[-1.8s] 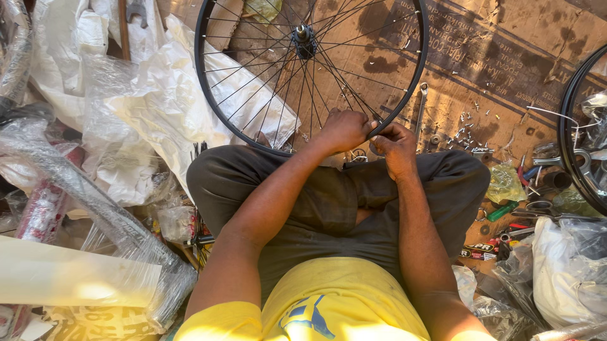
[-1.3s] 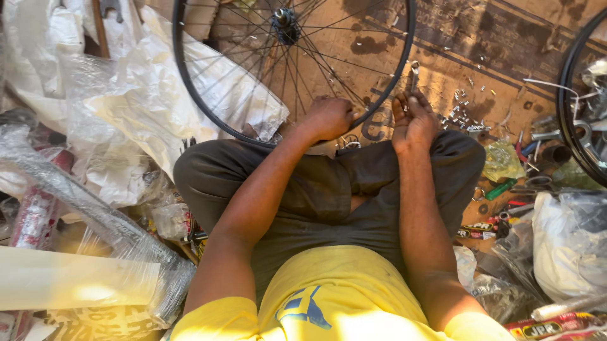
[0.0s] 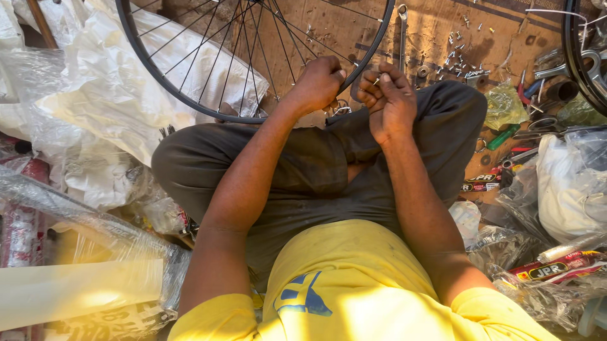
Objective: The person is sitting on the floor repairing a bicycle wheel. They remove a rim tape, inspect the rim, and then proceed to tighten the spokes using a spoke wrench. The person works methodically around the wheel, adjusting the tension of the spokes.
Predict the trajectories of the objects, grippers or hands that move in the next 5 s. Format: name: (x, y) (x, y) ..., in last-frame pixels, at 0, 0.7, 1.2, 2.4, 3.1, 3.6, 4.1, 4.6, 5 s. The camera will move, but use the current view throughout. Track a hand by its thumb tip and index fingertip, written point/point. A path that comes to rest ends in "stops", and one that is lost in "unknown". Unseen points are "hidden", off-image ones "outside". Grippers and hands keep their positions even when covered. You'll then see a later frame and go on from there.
black spoked bicycle wheel: (256, 14) (255, 19) (253, 18) (255, 15) (258, 17) (251, 26) (245, 12) (244, 19) (242, 13)
left hand: (343, 73)/(339, 80) (343, 69)/(341, 75) (343, 70)/(341, 76) (343, 71)/(334, 75) (336, 83)/(320, 92) (291, 33)/(272, 47) (269, 20)/(266, 16) (309, 65)/(301, 56) (329, 74)/(319, 68)
right hand: (388, 74)/(384, 67) (356, 85)/(356, 80) (346, 87)/(350, 85) (346, 84)/(348, 81) (394, 48)/(394, 39) (328, 89)/(331, 83) (320, 87)/(323, 84) (342, 64)/(346, 63) (350, 70)/(351, 65)

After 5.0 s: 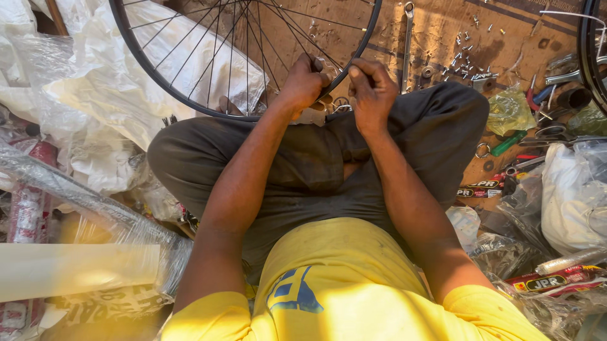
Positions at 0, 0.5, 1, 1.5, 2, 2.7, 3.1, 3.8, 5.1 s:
black spoked bicycle wheel: (245, 11) (239, 26) (237, 21) (236, 20) (239, 13) outside outside outside (222, 26)
left hand: (330, 75)/(321, 68) (325, 55)/(317, 52) (326, 53)/(316, 49) (324, 68)/(320, 62) (335, 64)/(330, 65) (335, 74)/(327, 77) (334, 68)/(326, 69) (312, 81)/(313, 77) (316, 62)/(316, 70)
right hand: (351, 73)/(352, 67) (337, 79)/(340, 78) (333, 78)/(339, 76) (331, 79)/(335, 74) (340, 76)/(341, 73) (431, 1)/outside outside/(439, 3) (432, 8)/(438, 5) (320, 76)/(325, 75)

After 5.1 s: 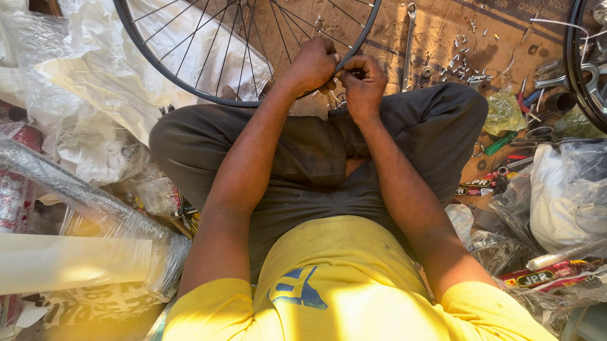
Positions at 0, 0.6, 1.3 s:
black spoked bicycle wheel: (247, 9) (252, 8) outside

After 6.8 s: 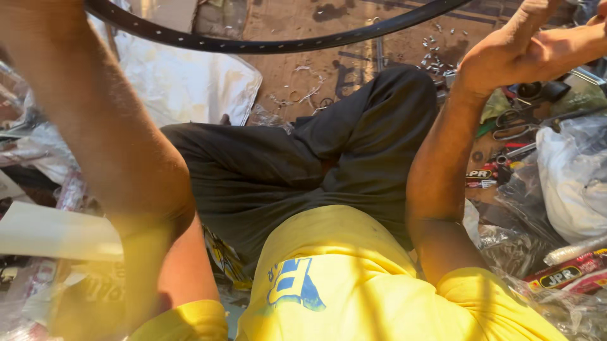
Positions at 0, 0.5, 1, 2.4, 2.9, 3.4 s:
bare black bicycle rim: (275, 24) (268, 18) outside (264, 10) outside outside
left hand: outside (176, 14)/(184, 23) (188, 18)/(188, 18) (183, 13)/(177, 18) outside outside

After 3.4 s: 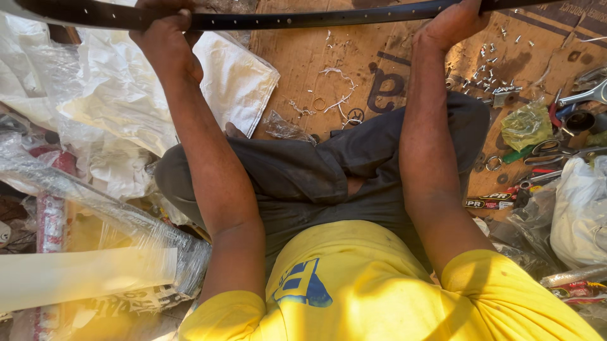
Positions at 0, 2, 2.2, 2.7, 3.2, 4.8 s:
bare black bicycle rim: (299, 15) outside outside (321, 9) outside (250, 5)
left hand: (183, 15)/(163, 5) outside outside (332, 113)/(319, 110) outside/(84, 7) (217, 3)/outside
right hand: outside outside outside (318, 116)/(317, 104) outside outside

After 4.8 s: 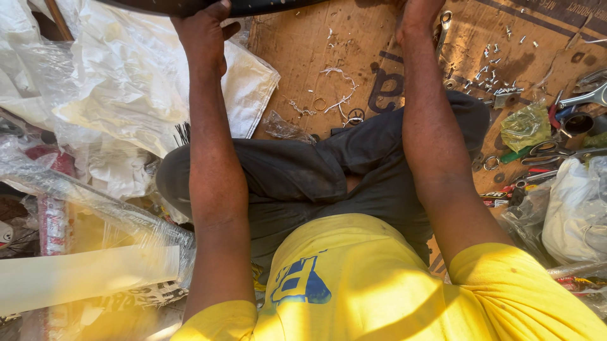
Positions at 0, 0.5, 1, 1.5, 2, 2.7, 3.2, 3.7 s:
bare black bicycle rim: (256, 5) (347, 79) (334, 90) (313, 87) (277, 3) (281, 4) stops
left hand: (223, 4)/outside (231, 6)/outside (229, 8)/outside (221, 6)/outside (208, 4)/outside outside stops

